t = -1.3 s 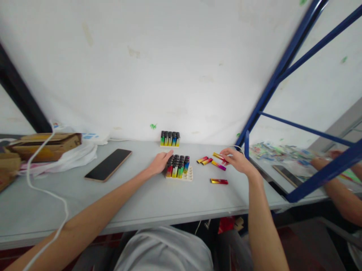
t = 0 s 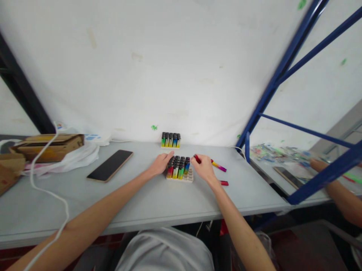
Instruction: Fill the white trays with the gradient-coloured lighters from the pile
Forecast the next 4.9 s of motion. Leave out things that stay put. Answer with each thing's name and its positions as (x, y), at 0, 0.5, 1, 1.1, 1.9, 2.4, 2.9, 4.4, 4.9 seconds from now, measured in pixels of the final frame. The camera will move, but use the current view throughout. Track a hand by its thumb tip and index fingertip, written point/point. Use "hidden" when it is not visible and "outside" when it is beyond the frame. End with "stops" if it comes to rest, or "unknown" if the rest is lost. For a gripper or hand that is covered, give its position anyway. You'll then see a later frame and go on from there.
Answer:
red-yellow gradient lighter: (198, 160) (194, 167) (190, 171) (190, 171) (188, 171) (187, 171) (187, 171) (187, 171) hidden
purple-yellow gradient lighter: (219, 166) (219, 166) (219, 166) (219, 166) (219, 166) (218, 166) (214, 155) hidden (189, 172)
right hand: (191, 159)/(197, 165) (188, 162)/(194, 168) (188, 168)/(192, 174) (187, 168)/(191, 174) (186, 173)/(191, 178) (218, 166)/(217, 163) (212, 156)/(212, 155) unknown

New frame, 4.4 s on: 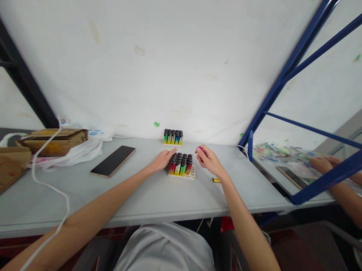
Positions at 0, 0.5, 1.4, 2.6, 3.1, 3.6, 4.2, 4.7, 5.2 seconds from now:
red-yellow gradient lighter: (217, 180) (217, 180) (217, 180) (208, 148) (202, 154) (198, 153) (194, 160) stops

